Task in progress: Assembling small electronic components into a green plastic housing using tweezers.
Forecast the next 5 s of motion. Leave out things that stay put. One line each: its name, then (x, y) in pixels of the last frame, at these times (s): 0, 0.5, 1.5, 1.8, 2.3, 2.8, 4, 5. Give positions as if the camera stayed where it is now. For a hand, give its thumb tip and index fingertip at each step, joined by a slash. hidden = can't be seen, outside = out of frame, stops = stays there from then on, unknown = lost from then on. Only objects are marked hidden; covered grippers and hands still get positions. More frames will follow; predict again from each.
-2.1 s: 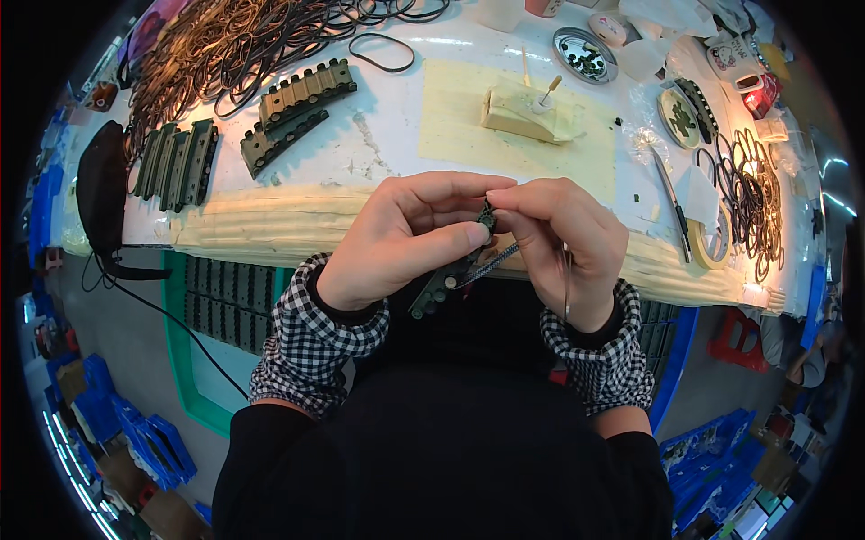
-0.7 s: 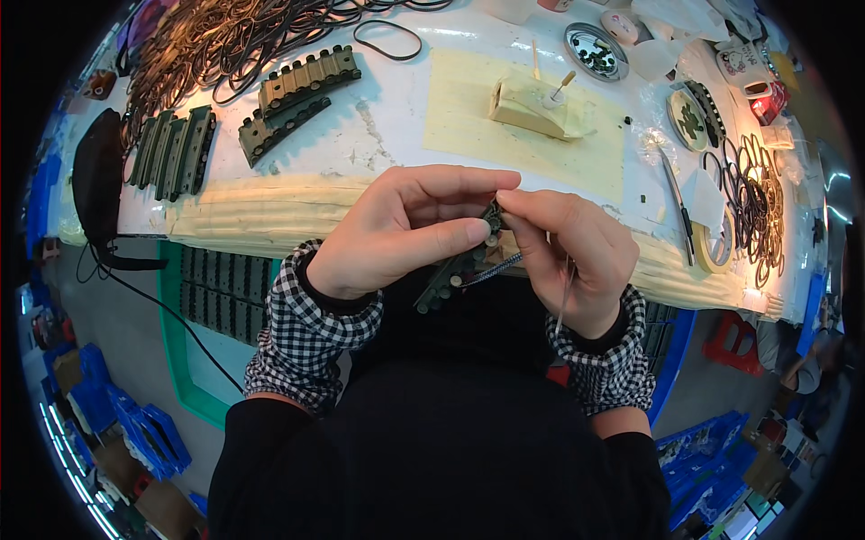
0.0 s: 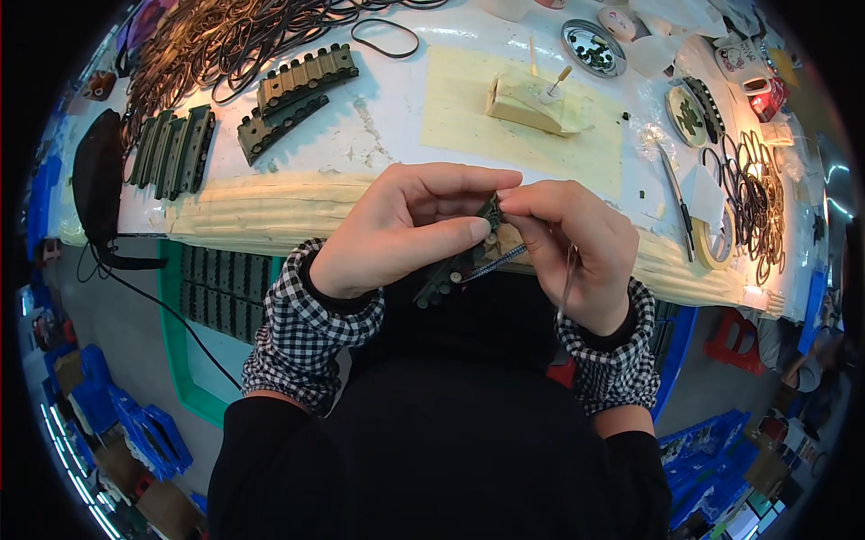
green wheeled plastic housing: (457, 256) (459, 259) (459, 256) (456, 262) (455, 266) (463, 261) (454, 190) (454, 185)
black rubber track band: (497, 262) (495, 269) (497, 267) (496, 266) (496, 266) (501, 269) (496, 183) (469, 186)
metal tweezers: (570, 270) (558, 282) (558, 277) (556, 280) (553, 288) (558, 291) (535, 277) (524, 278)
left hand: (481, 226)/(516, 178) (486, 223)/(511, 171) (483, 219)/(506, 177) (487, 235)/(511, 190) (489, 238)/(510, 196) (487, 224)/(505, 183) (453, 134)/(461, 122) (446, 128)/(456, 116)
right hand: (516, 217)/(519, 202) (515, 222)/(521, 210) (512, 223)/(517, 208) (516, 221)/(520, 209) (513, 227)/(515, 214) (517, 224)/(519, 211) (514, 242)/(502, 221) (478, 255)/(485, 240)

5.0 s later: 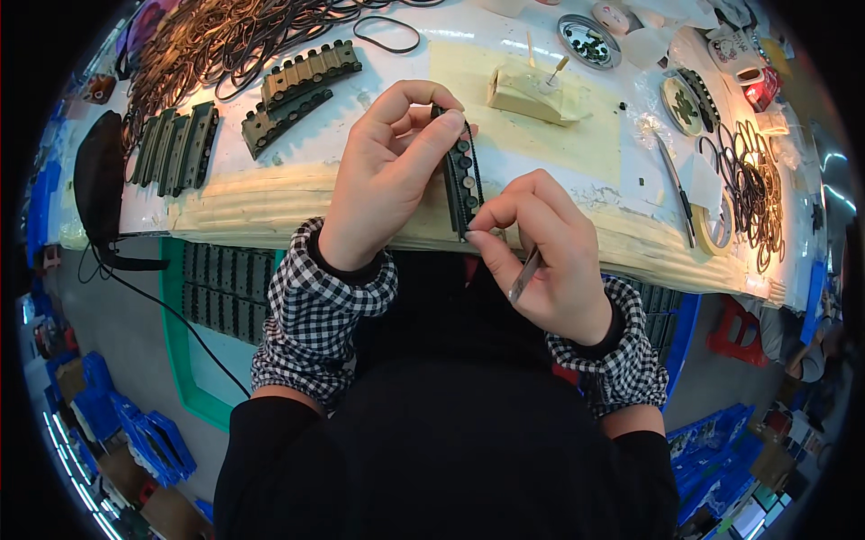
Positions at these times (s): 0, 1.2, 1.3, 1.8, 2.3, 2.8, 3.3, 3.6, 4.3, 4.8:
green wheeled plastic housing: (459, 173) (452, 157) (453, 157) (453, 156) (452, 156) (454, 156) (451, 155) (452, 160) (456, 175) (455, 178)
black rubber track band: (474, 173) (464, 161) (465, 161) (464, 157) (465, 157) (466, 157) (463, 154) (466, 162) (468, 175) (466, 176)
metal tweezers: (531, 262) (504, 292) (501, 282) (501, 278) (509, 276) (513, 265) (496, 275) (494, 304) (522, 200) (518, 225)
left hand: (451, 117)/(460, 107) (441, 102)/(447, 94) (442, 103)/(447, 95) (445, 105)/(450, 97) (443, 104)/(450, 94) (447, 107)/(452, 96) (443, 104)/(449, 96) (443, 104)/(450, 97) (449, 117)/(453, 102) (447, 121)/(453, 104)
right hand: (485, 241)/(492, 225) (496, 247)/(479, 226) (498, 243)/(481, 224) (494, 239)/(491, 229) (500, 234)/(485, 226) (488, 234)/(484, 219) (486, 237)/(472, 217) (485, 250)/(485, 242) (476, 209)/(488, 220) (483, 214)/(492, 224)

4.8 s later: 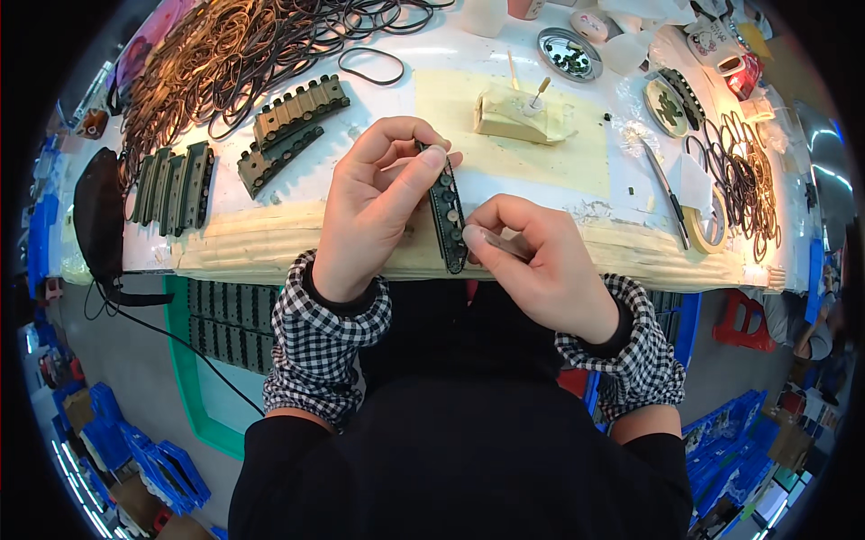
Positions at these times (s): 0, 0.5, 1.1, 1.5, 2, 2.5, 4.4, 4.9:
green wheeled plastic housing: (446, 209) (433, 200) (431, 174) (430, 157) (408, 143) (422, 148) (418, 158) (417, 166)
black rubber track band: (457, 207) (443, 197) (443, 170) (441, 150) (419, 137) (432, 143) (430, 151) (429, 159)
metal tweezers: (511, 248) (527, 251) (530, 239) (539, 216) (527, 183) (523, 183) hidden hidden
left hand: (434, 154)/(439, 136) (409, 144)/(415, 126) (383, 126)/(384, 96) (383, 105)/(378, 80) (352, 99)/(354, 80) (382, 96)/(382, 80) (374, 109)/(375, 93) (375, 113)/(376, 96)
right hand: (476, 241)/(485, 250) (459, 271)/(467, 268) (456, 258)/(472, 253) (465, 221)/(467, 227) (475, 182)/(458, 210) (461, 206)/(466, 206) unknown

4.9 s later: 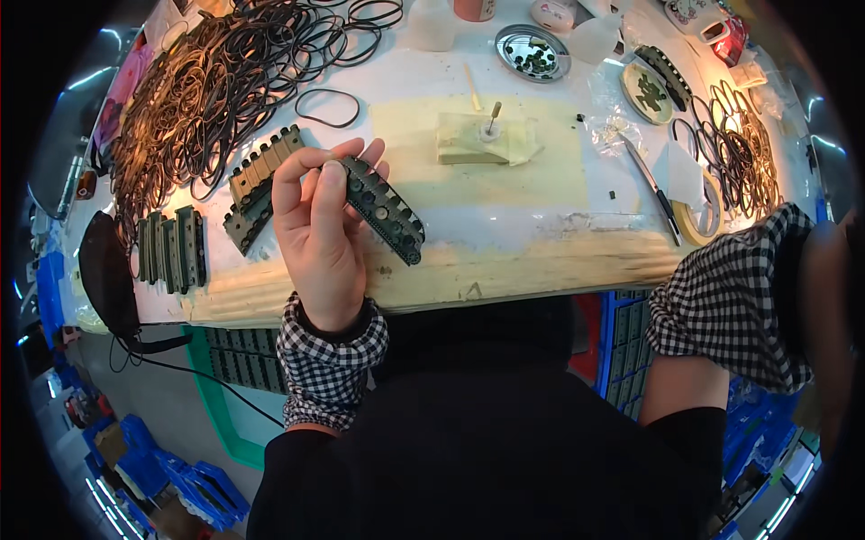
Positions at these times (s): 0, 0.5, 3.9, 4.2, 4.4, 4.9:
green wheeled plastic housing: (380, 208) (378, 204) (390, 202) (387, 207) (391, 206) (409, 242)
black rubber track band: (391, 198) (389, 193) (401, 195) (398, 199) (402, 199) (422, 237)
metal tweezers: hidden hidden hidden hidden (733, 349) (526, 281)
left hand: (329, 165)/(327, 145) (325, 166)/(326, 146) (341, 166)/(342, 149) (343, 168)/(345, 152) (347, 166)/(347, 149) (376, 192)/(379, 170)

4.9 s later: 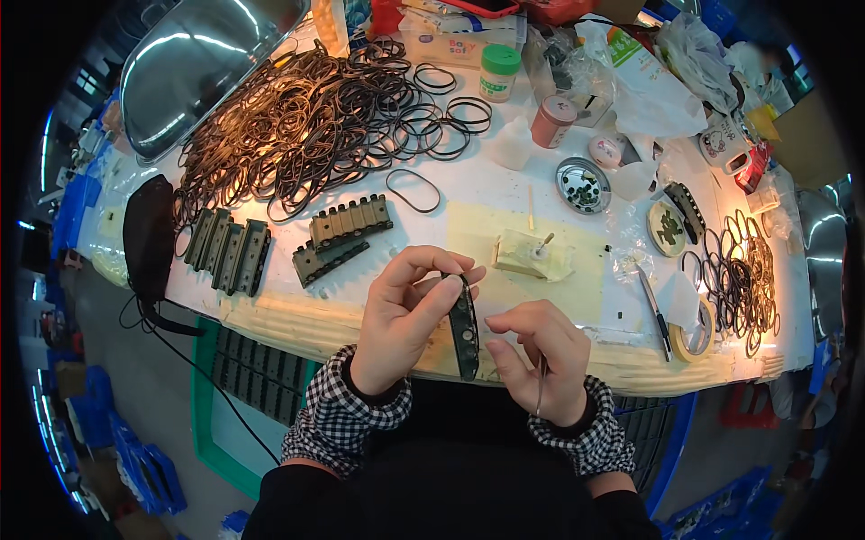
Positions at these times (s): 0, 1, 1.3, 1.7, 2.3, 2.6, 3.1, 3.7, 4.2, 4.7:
green wheeled plastic housing: (462, 327) (469, 315) (476, 322) (475, 322) (476, 304) (478, 308) (478, 314) (480, 321) stops
black rubber track band: (473, 325) (479, 315) (484, 322) (484, 323) (484, 303) (486, 308) (486, 314) (489, 321) stops
metal tweezers: (542, 374) (539, 375) (542, 354) (590, 363) (539, 312) (538, 315) (538, 320) (540, 336) (544, 328) (547, 340)
left hand: (449, 282)/(454, 265) (463, 279)/(470, 251) (471, 299)/(483, 261) (473, 294)/(482, 258) (465, 274)/(462, 250) (467, 279)/(466, 253) (472, 288)/(476, 259) (475, 287)/(480, 263) (476, 297)/(482, 268) (477, 297)/(481, 271)
right hand: (487, 349)/(497, 326) (484, 344)/(494, 315) (489, 320)/(496, 289) (578, 323)/(528, 293) (502, 312)/(514, 274) (498, 313)/(506, 280) (500, 312)/(504, 290) (502, 329)/(512, 297) (502, 341)/(508, 295) (497, 336)/(503, 299)

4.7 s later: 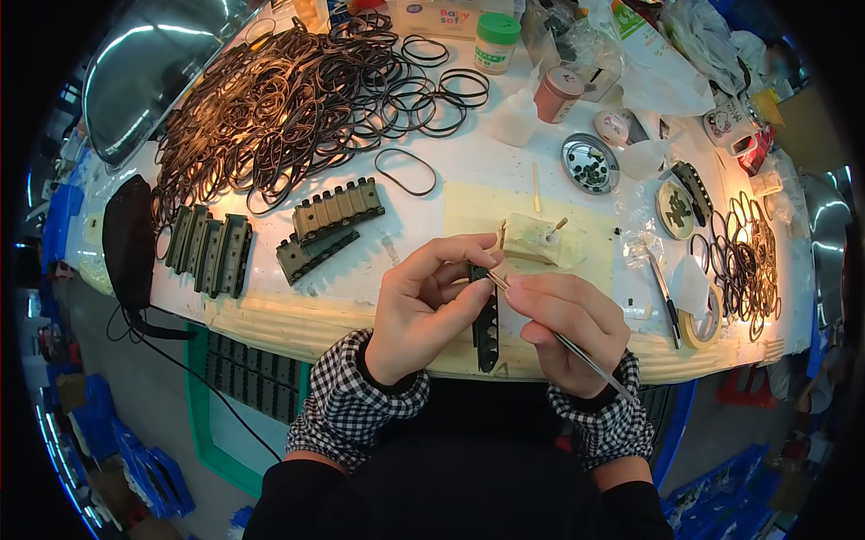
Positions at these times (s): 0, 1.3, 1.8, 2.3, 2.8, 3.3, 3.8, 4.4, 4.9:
green wheeled plastic housing: (485, 319) (466, 324) (462, 323) (463, 331) (463, 334) (466, 340) (462, 349) (460, 319) (468, 318)
black rubber track band: (495, 319) (478, 328) (475, 334) (475, 344) (474, 348) (477, 353) (472, 360) (469, 324) (477, 323)
metal tweezers: (562, 339) (594, 303) (592, 287) (597, 284) (595, 285) (597, 310) (598, 313) (621, 256) (637, 277)
thin glue applicator pin: (557, 228) (557, 228) (557, 228) (557, 228) (557, 228) (557, 228) (557, 228) (557, 228) (573, 247)
left hand: (481, 289)/(485, 260) (483, 302)/(491, 253) (482, 307)/(500, 254) (489, 317)/(513, 268) (490, 321)/(515, 271) (494, 325)/(516, 279) (488, 331)/(518, 293) (472, 293)/(483, 247) (477, 296)/(485, 244)
right hand: (506, 334)/(513, 294) (527, 321)/(537, 286) (524, 310)/(531, 283) (533, 315)/(539, 291) (531, 314)/(538, 292) (522, 336)/(533, 313) (524, 339)/(540, 317) (588, 231)/(597, 211) (582, 251)/(593, 239)

